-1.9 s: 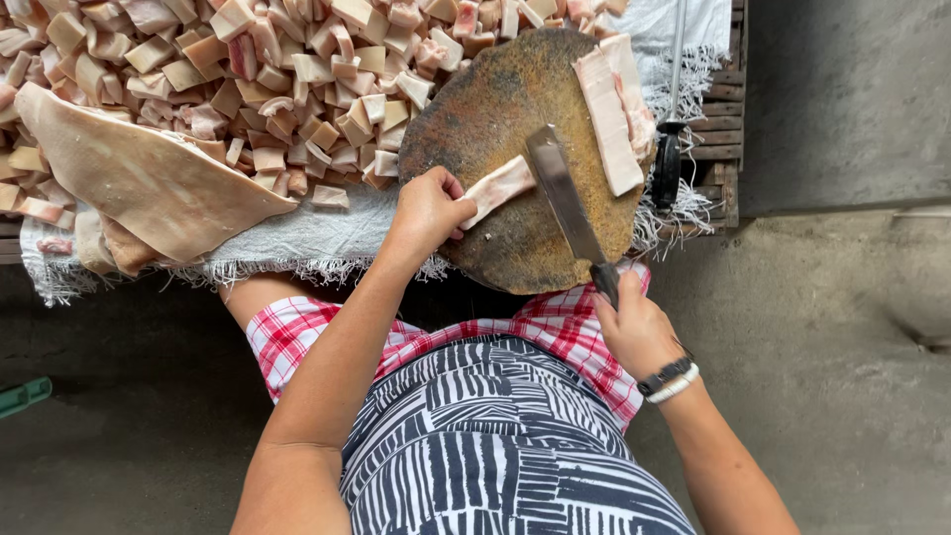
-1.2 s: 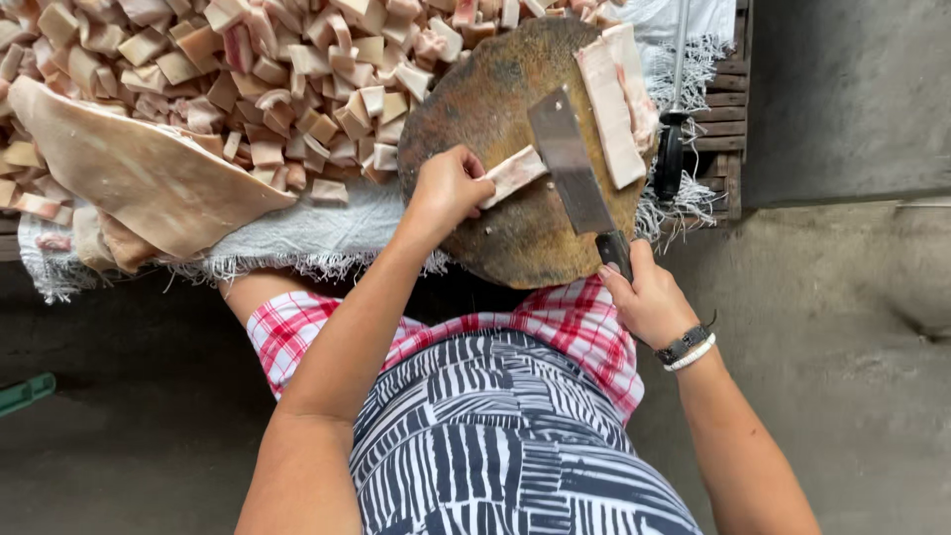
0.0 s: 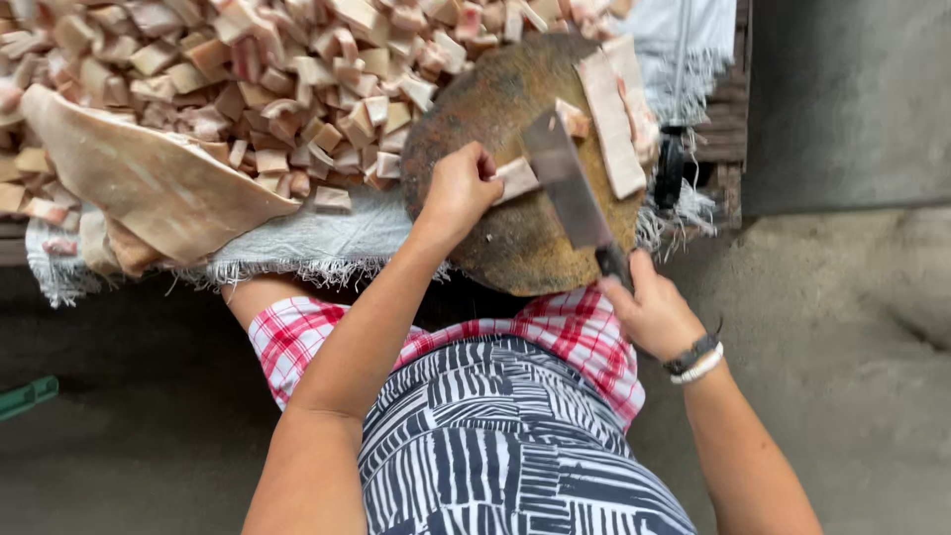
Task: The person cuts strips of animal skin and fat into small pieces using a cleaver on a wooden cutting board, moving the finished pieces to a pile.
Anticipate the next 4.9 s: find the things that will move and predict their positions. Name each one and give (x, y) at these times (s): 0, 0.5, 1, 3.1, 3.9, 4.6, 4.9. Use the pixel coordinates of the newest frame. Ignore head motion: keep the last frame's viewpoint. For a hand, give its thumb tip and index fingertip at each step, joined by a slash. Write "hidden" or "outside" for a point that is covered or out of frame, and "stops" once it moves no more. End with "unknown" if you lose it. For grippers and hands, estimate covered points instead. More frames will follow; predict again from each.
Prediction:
cleaver with black handle: (572, 193) (562, 197) (669, 130) (748, 110) (622, 164) (577, 215) (634, 153)
long flat strip of skin and fat: (609, 126) (609, 126) (609, 126) (609, 126) (541, 180) (506, 201) (513, 190)
left hand: (497, 185)/(487, 175) (489, 190)/(478, 184) (514, 183)/(500, 166) (530, 7)/outside (492, 188)/(483, 172) (465, 212)/(457, 204) (467, 209)/(459, 202)
right hand: (602, 285)/(623, 281) (585, 298)/(606, 297) (654, 269)/(674, 263) (715, 235)/(731, 237) (621, 276)/(638, 274) (607, 292)/(628, 285) (634, 274)/(658, 270)

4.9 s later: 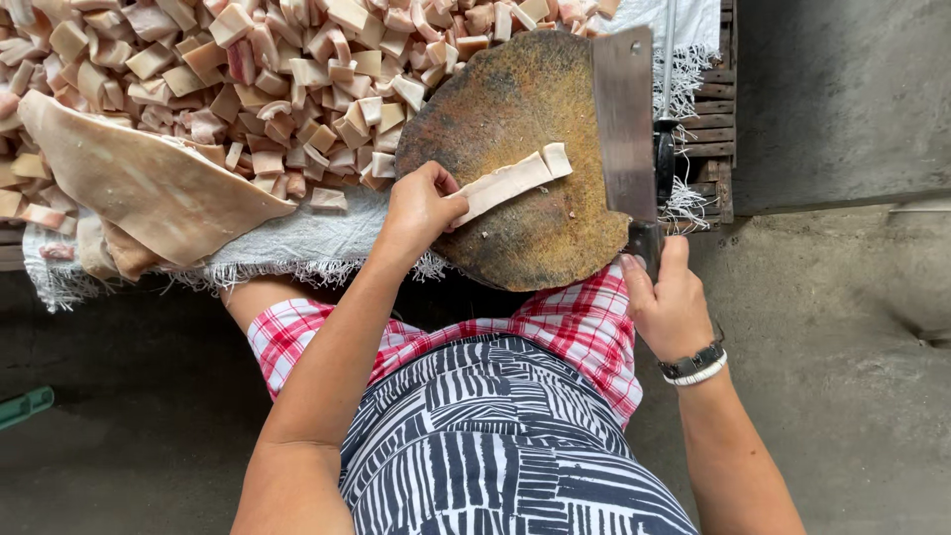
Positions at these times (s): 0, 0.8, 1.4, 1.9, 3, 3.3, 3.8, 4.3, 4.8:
cleaver with black handle: (629, 146) (630, 164) (555, 189) (550, 192) (641, 121) (558, 203) (559, 196) (674, 125) (578, 161)
left hand: (462, 203)/(454, 196) (471, 200)/(463, 194) (479, 200)/(469, 193) (505, 221)/(500, 204) (496, 184)/(488, 167) (491, 192)/(485, 179) (490, 196)/(481, 183) (512, 192)/(494, 167) (502, 188)/(496, 173)
right hand: (630, 266)/(654, 262) (605, 281)/(631, 278) (581, 284)/(605, 273) (578, 281)/(601, 270) (630, 260)/(653, 253) (583, 282)/(604, 273) (583, 288)/(608, 282) (629, 254)/(652, 254) (591, 266)/(612, 262)

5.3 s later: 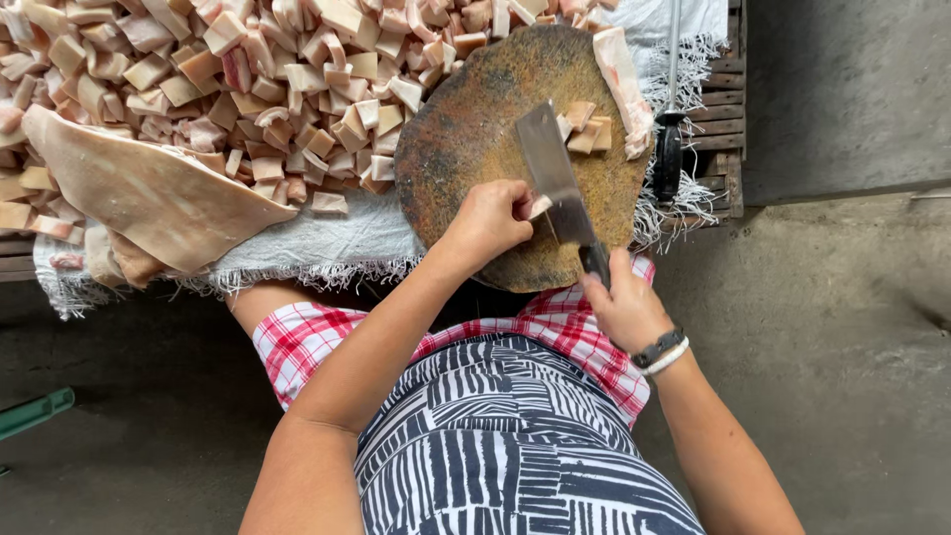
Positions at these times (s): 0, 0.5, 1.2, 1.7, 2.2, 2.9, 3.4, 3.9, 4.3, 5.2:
cleaver with black handle: (557, 186) (653, 128) (540, 162) (796, 110) (825, 122) (691, 152) (642, 102) (585, 196) (610, 182) (606, 173)
long flat strip of skin and fat: (536, 207) (522, 172) (532, 143) (539, 123) hidden hidden hidden hidden hidden hidden
ragged strip of skin and fat: (624, 91) (624, 91) (624, 91) (624, 91) (624, 91) (579, 128) (521, 159) (505, 180) (508, 179) (504, 187)
left hand: (521, 219)/(519, 210) (473, 155)/(465, 144) (530, 218)/(531, 211) (627, 155)/(636, 131) outside (545, 124)/(537, 117) (487, 173)/(479, 165) (474, 190)/(470, 184) (472, 200)/(468, 196) (487, 196)/(484, 189)
right hand: (588, 274)/(612, 268) (607, 262)/(633, 256) (576, 255)/(590, 255) (728, 251)/(746, 248) (750, 260)/(765, 261) (675, 267)/(682, 270) (651, 239)/(671, 239) (612, 285)/(629, 279) (614, 295)/(636, 290) (624, 277)/(639, 281)

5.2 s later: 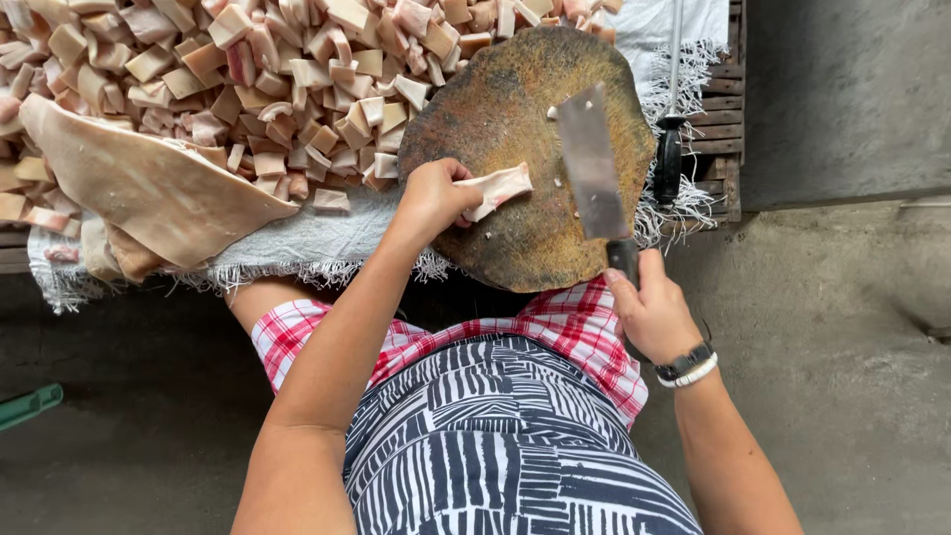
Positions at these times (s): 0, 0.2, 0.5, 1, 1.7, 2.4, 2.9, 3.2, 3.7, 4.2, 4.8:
cleaver with black handle: (596, 175) (648, 129) (559, 187) (555, 197) (557, 189) (548, 205) (581, 171) (698, 134) (539, 212) (518, 167) (529, 159)
ragged strip of skin and fat: (495, 189) (509, 182) (505, 188) (502, 188) (516, 184) (507, 196) (512, 191) (511, 193) (514, 199) stops
left hand: (478, 198)/(475, 191) (491, 191)/(486, 184) (489, 202)/(483, 193) (487, 199)/(480, 191) (502, 202)/(479, 168) (496, 211)/(488, 189) (506, 196)/(501, 166) (463, 164)/(454, 140) (506, 209)/(494, 182) (514, 219)/(514, 212) (526, 250)/(527, 247)
right hand: (614, 278)/(629, 282) (622, 272)/(643, 274) (585, 288)/(601, 283) (582, 290)/(606, 280) (589, 281)/(608, 276) (584, 297)/(608, 287) (596, 268)/(612, 269) (622, 278)/(645, 269) (576, 304)/(604, 297) (559, 262)/(580, 252) (567, 249)/(583, 244)

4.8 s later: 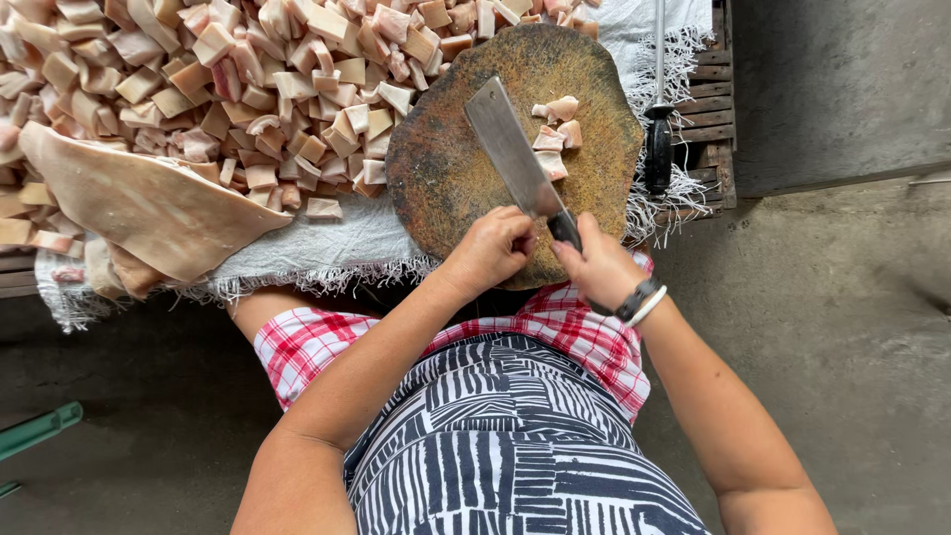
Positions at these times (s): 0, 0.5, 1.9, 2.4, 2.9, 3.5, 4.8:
cleaver with black handle: (519, 156) (513, 183) (676, 89) (813, 63) outside (605, 154) (474, 234)
honing steel with black handle: (660, 86) (660, 86) (660, 86) (660, 86) (668, 58) (669, 104) (515, 168)
left hand: (520, 247)/(519, 244) (490, 216)/(485, 209) (487, 29)/(493, 38) outside (651, 144)/(648, 102) (572, 235)/(550, 237) (471, 315)/(462, 310)
right hand: (560, 244)/(577, 238) (567, 271)/(586, 262) (640, 213)/(666, 203) (722, 180)/(743, 175) (758, 85)/(794, 69) (651, 206)/(660, 199) (534, 237)/(532, 236)

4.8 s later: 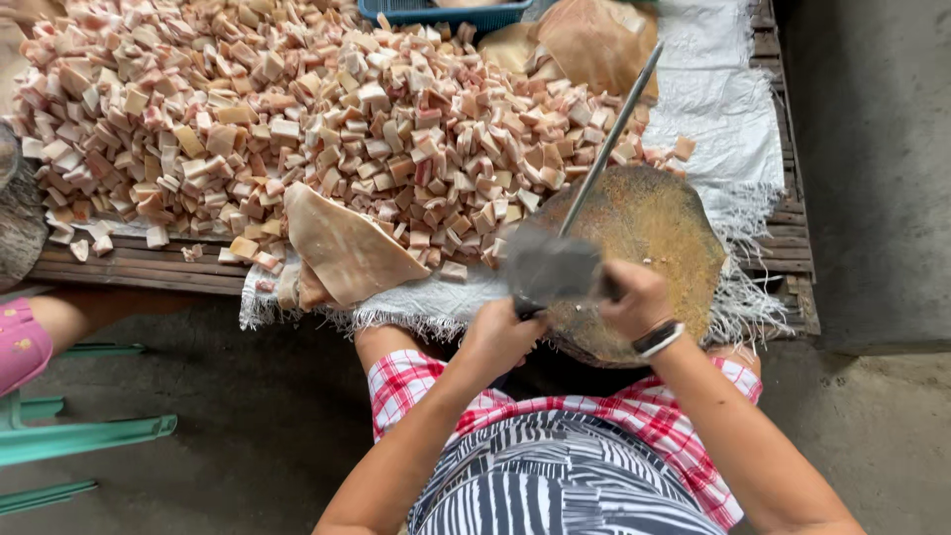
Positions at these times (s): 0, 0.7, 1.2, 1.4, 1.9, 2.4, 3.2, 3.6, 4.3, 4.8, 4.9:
cleaver with black handle: (557, 269) (578, 241) (567, 257) (603, 212) (565, 269) (610, 294) (658, 217) (647, 213) (601, 217) (654, 216) (599, 280)
honing steel with black handle: (591, 178) (587, 189) (596, 206) (582, 203) (600, 189) (610, 233) (598, 211) (594, 206) (601, 180) (589, 208) (596, 203)
left hand: (543, 320)/(537, 319) (538, 315)/(526, 317) (546, 304)/(538, 299) (542, 306)/(533, 306) (541, 297)/(537, 292) (525, 310)/(511, 310) (532, 308)/(523, 308) (542, 304)/(530, 302) (543, 296)/(536, 295) (519, 291)/(501, 292) (522, 290)/(508, 289)
right hand: (604, 281)/(603, 278) (612, 265)/(612, 271) (610, 275)/(608, 283) (623, 257)/(624, 266) (616, 282)/(615, 284) (635, 384)/(644, 374) (680, 263)/(685, 276) (662, 275)/(665, 270) (628, 257)/(630, 267) (650, 313)/(653, 303) (634, 364)/(639, 350)

